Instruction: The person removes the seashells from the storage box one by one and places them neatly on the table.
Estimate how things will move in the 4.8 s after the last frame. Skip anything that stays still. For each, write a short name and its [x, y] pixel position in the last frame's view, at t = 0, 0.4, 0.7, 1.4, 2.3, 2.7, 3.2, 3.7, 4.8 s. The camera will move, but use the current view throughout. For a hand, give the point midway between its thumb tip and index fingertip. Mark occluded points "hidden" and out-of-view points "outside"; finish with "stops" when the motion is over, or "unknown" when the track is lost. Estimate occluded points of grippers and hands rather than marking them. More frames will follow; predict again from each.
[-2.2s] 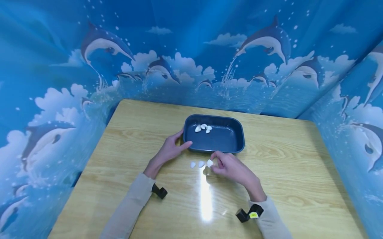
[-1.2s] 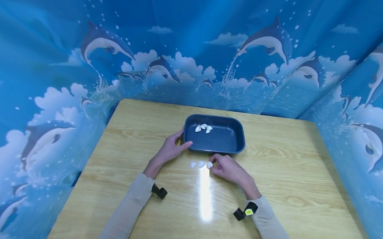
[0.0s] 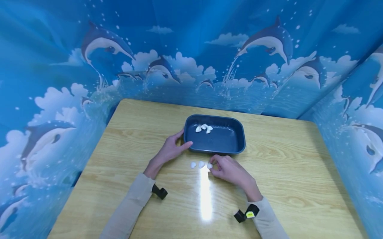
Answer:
small white seashell: [210, 128] [210, 128] [210, 128] [210, 128] [210, 129] [212, 131] [212, 133] [213, 135] [215, 139]
right hand: [210, 167] [212, 161] [217, 145] [212, 130] [210, 128] [212, 130] [213, 134] [214, 135] [214, 140]

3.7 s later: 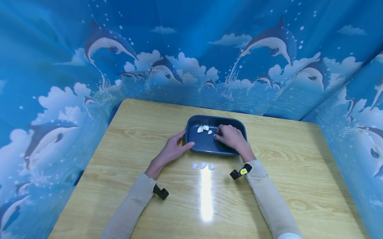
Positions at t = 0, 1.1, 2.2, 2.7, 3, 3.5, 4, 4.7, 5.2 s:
small white seashell: [215, 136] [216, 140] [215, 143] [215, 142] [215, 146] [217, 161] [219, 170] stops
right hand: [216, 135] [216, 141] [216, 143] [216, 143] [216, 147] [219, 163] [220, 171] [220, 168] [218, 168]

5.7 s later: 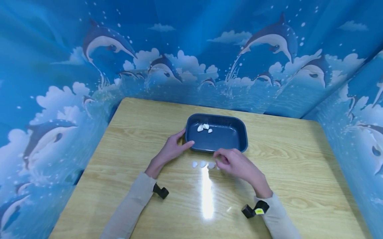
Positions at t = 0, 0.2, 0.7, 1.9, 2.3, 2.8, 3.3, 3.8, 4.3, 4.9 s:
small white seashell: [200, 128] [200, 128] [200, 128] [199, 130] [198, 131] [198, 133] [202, 134] [200, 136] [201, 138] [202, 140]
right hand: [215, 160] [214, 151] [208, 132] [198, 133] [198, 132] [198, 135] [203, 136] [200, 135] [200, 137] [201, 141]

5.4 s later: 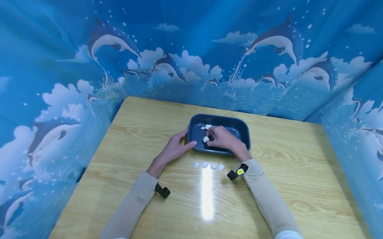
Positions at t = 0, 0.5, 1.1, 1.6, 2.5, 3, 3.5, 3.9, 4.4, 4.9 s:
small white seashell: [206, 139] [207, 140] [205, 148] [204, 155] [197, 174] stops
right hand: [205, 141] [207, 141] [205, 150] [204, 157] [197, 175] [195, 177] [210, 142] [213, 130] [211, 128] [207, 132]

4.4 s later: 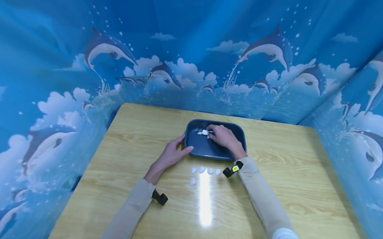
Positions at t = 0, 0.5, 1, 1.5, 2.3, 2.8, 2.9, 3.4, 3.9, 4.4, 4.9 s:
small white seashell: [205, 132] [203, 135] [201, 137] [202, 138] [201, 142] [202, 144] [202, 144] [203, 144] [203, 144] stops
right hand: [207, 133] [203, 136] [201, 138] [200, 139] [201, 142] [201, 144] [201, 144] [202, 145] [203, 145] [205, 144] [206, 147]

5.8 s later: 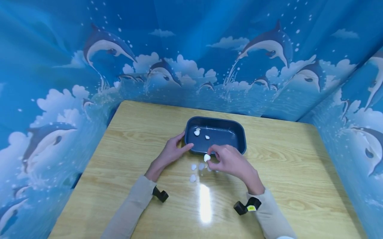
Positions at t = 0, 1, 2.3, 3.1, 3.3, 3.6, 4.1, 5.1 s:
small white seashell: [207, 157] [202, 177] stops
right hand: [207, 160] [202, 178] [201, 178] [207, 162] [208, 155] [207, 148] [203, 141] [197, 133]

